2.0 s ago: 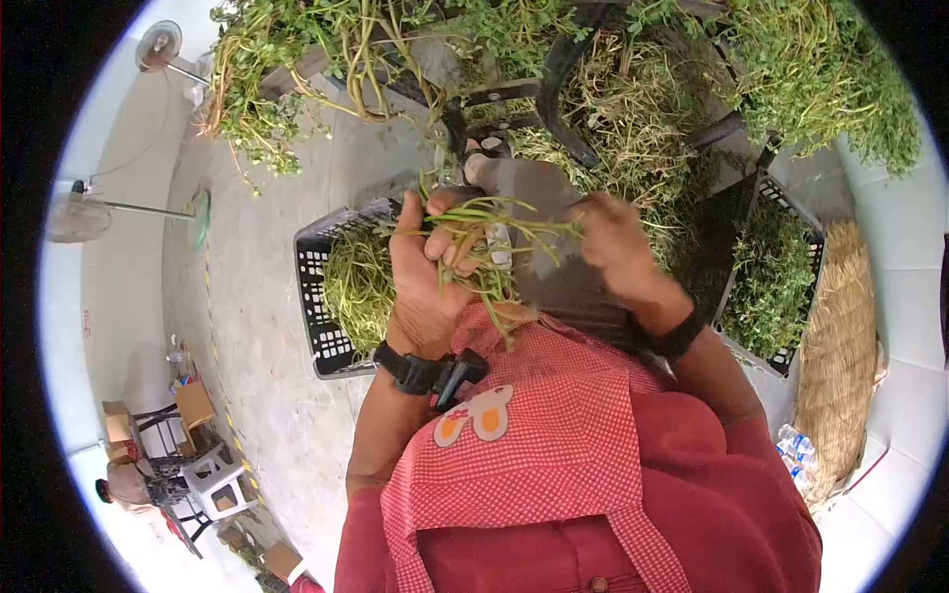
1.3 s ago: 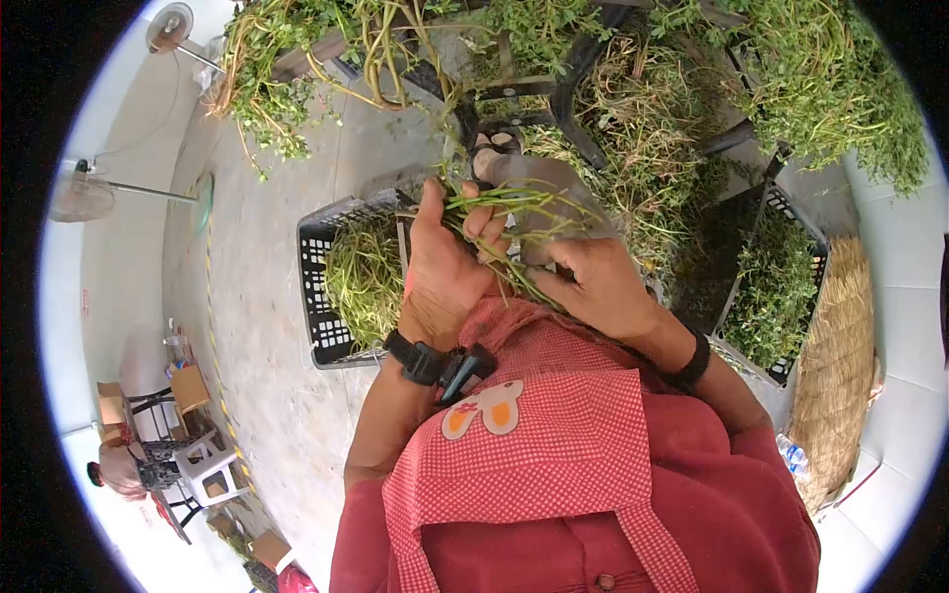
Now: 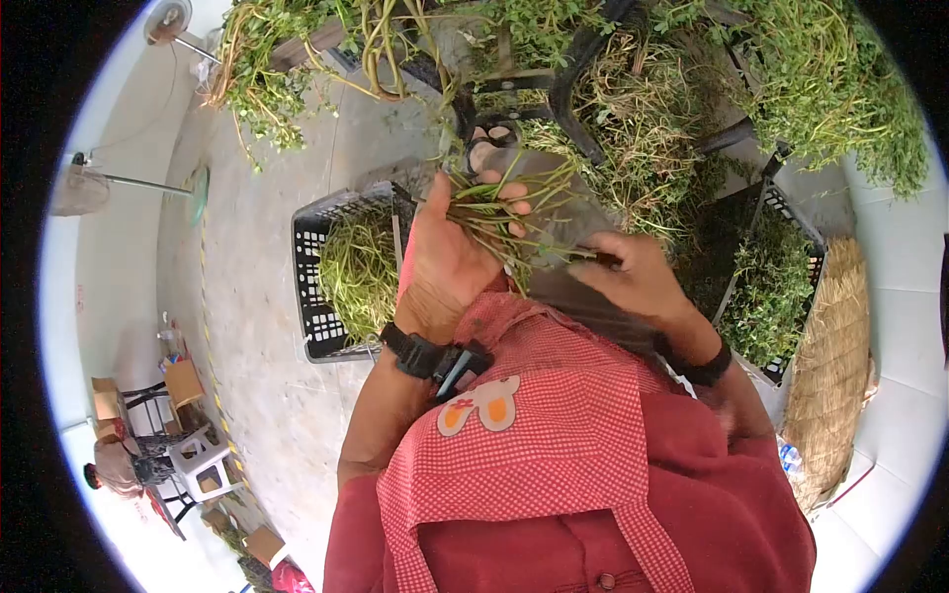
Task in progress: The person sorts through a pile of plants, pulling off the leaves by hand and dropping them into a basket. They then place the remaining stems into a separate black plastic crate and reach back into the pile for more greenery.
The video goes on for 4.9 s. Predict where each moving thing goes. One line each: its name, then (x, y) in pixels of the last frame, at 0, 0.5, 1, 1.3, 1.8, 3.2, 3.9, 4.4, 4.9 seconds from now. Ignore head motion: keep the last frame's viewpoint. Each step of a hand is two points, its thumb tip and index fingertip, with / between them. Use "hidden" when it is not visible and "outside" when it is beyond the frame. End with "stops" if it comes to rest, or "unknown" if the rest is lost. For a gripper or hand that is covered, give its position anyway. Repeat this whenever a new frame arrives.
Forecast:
bunch of stripped green stems: (501, 216) (504, 221) (477, 210) (474, 210) (448, 215) (452, 242) (415, 238) (413, 228) (420, 221)
left hand: (441, 178)/(494, 177) (441, 176)/(472, 191) (421, 180)/(446, 188) (417, 183)/(437, 189) (394, 194)/(414, 203) (382, 185)/(460, 195) (385, 198)/(404, 204) (363, 211)/(380, 217) (374, 196)/(396, 202)
right hand: (577, 264)/(583, 251) (561, 251)/(559, 251) (539, 253)/(524, 229) (518, 255)/(502, 214) (543, 277)/(543, 273) (481, 243)/(485, 225) (444, 268)/(430, 220) (514, 243)/(520, 234) (509, 233)/(513, 243)

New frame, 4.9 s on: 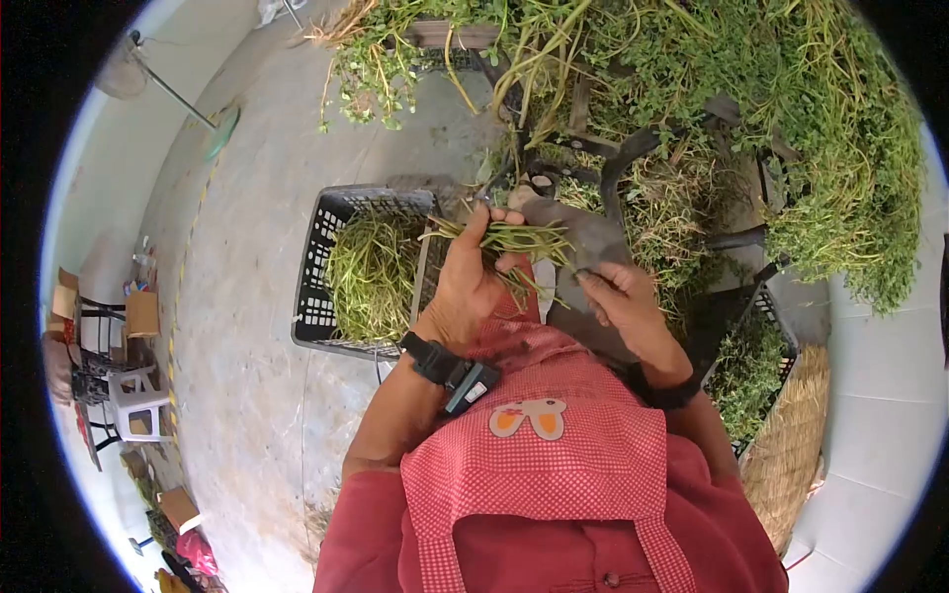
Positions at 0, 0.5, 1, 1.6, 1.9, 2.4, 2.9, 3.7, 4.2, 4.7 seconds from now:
bunch of stripped green stems: (512, 242) (522, 250) (536, 264) (552, 273) (554, 271) (546, 251) (550, 251) (482, 257) (496, 265) (528, 279)
left hand: (475, 203)/(497, 217) (506, 205)/(523, 228) (507, 206)/(544, 229) (563, 221)/(568, 233) (548, 215)/(557, 224) (519, 208)/(529, 217) (521, 208)/(536, 215) (479, 216)/(513, 195) (489, 237)/(540, 201) (535, 264)/(556, 248)
right hand: (584, 277)/(580, 287) (556, 276)/(557, 241) (578, 232)/(580, 220) (597, 230)/(597, 230) (616, 253)/(619, 255) (585, 287)/(586, 275) (575, 282)/(567, 275) (595, 313)/(610, 271) (605, 270)/(607, 242) (558, 293)/(561, 268)

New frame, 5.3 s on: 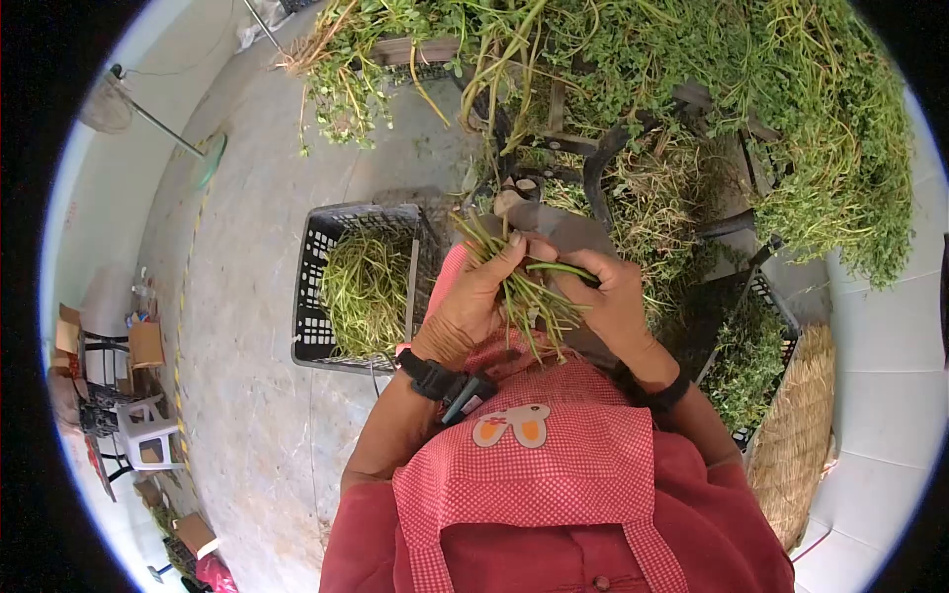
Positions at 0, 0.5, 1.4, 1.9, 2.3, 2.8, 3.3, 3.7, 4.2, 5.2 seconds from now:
bunch of stripped green stems: (519, 282) (533, 297) (440, 246) hidden hidden hidden hidden hidden hidden hidden
long curved green stem: hidden hidden outside outside outside hidden (737, 189) (675, 250) (551, 272) (507, 279)
left hand: (521, 241)/(545, 242) (564, 295)/(569, 262) (472, 231)/(477, 220) (370, 253)/(337, 221) (490, 320)/(487, 273) (490, 318)/(491, 276) (583, 302)/(591, 274) (554, 255)/(568, 234) (441, 233)/(469, 225) (381, 224)/(401, 216)
right hand: (559, 276)/(562, 263) (617, 230)/(600, 241) (622, 235)/(608, 229) (652, 167)/(646, 176) outside (815, 46)/(787, 31) (648, 252)/(624, 235) (587, 283)/(578, 258) (662, 277)/(665, 266) (634, 320)/(625, 318)

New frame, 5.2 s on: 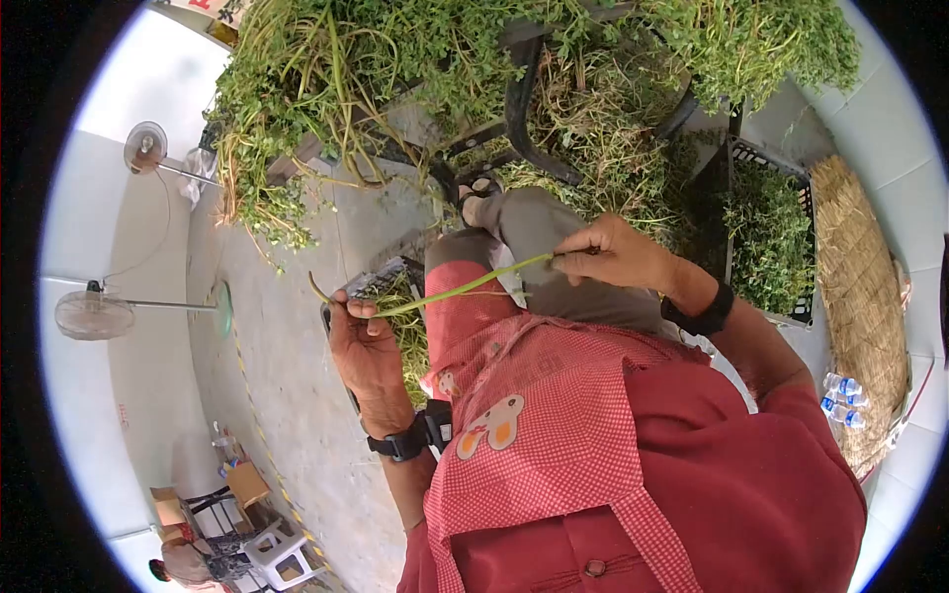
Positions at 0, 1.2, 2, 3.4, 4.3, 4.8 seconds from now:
long curved green stem: (445, 295) (444, 300) (396, 300) (421, 267) (408, 288) (417, 310)
thin leafy sprig: hidden (559, 256) (562, 256) (507, 276) (503, 266) (492, 275)
left hand: (330, 308)/(339, 295) (366, 301)/(384, 288) (385, 288)/(399, 284) (477, 259)/(494, 256) (463, 254)/(478, 248) (497, 278)/(504, 269)
right hand: (562, 272)/(563, 273) (528, 258)/(521, 255) (544, 208)/(540, 217) (560, 206)/(553, 213) (564, 246)/(557, 266) (554, 262)/(557, 260)

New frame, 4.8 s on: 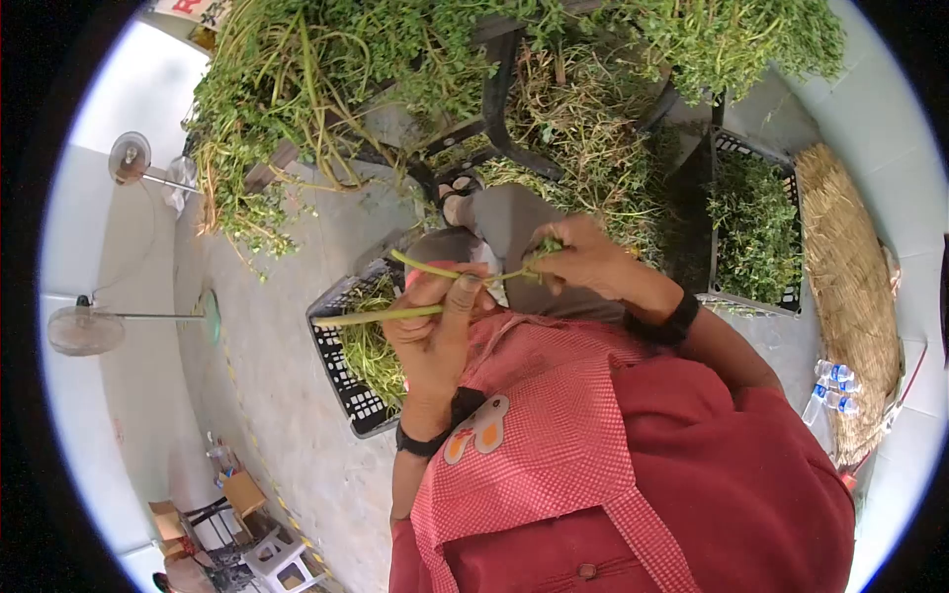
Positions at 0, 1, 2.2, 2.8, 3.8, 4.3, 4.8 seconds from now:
thin leafy sprig: (467, 276) (425, 291) hidden hidden hidden hidden hidden
branching leafy plant with root: hidden hidden (325, 108) (325, 108) (343, 109) (374, 62) (402, 83)
left hand: (470, 279)/(477, 269) (407, 286)/(426, 287) (311, 304)/(299, 299) (381, 253)/(377, 239) (339, 187)/(293, 173) (338, 143)/(290, 129) (339, 138)/(337, 132)
right hand: (531, 260)/(535, 257) (707, 145)/(700, 147) (639, 227)/(635, 224) (363, 110)/(366, 114) (349, 134)/(353, 137) (417, 67)/(427, 84) (444, 105)/(441, 119)

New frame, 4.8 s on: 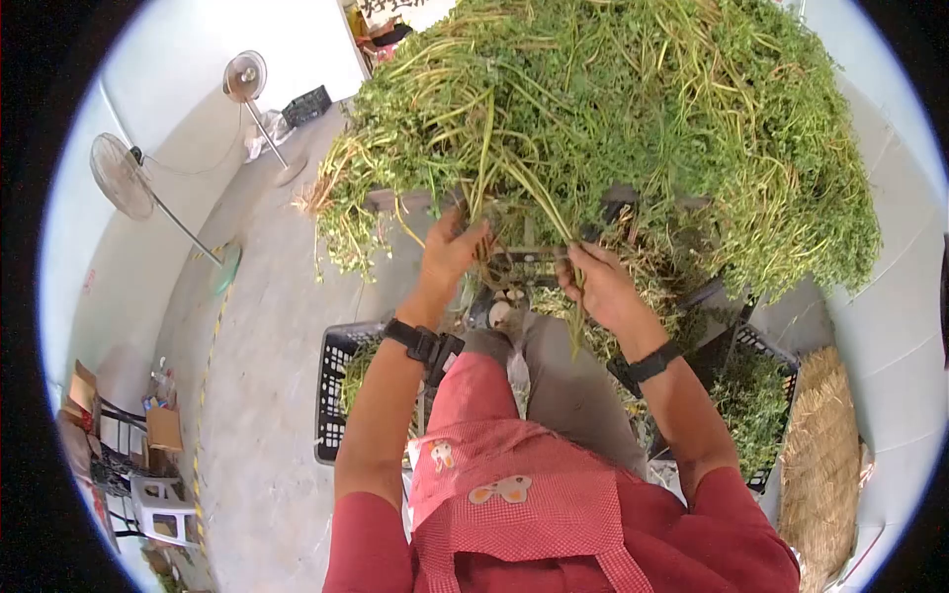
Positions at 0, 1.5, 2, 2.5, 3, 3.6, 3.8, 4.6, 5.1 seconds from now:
branching leafy plant with root: (549, 211) (749, 232) (690, 259) (615, 328) (597, 352) (552, 355) (550, 361) (572, 356) (575, 359)
left hand: (483, 224)/(479, 215) (466, 286)/(464, 271) (470, 316)/(457, 295) (524, 392)/(528, 362) (530, 398)/(527, 348) (538, 388)/(540, 373) (543, 395)/(547, 376) (546, 386)/(546, 348) (549, 388)/(558, 371)
right hand: (571, 245)/(562, 253) (806, 312)/(781, 304) (703, 329)/(680, 317) (602, 356)/(588, 344) (582, 374)/(556, 381) (580, 344)/(576, 355) (564, 336)/(560, 344) (602, 316)/(583, 335) (595, 306)/(580, 331)

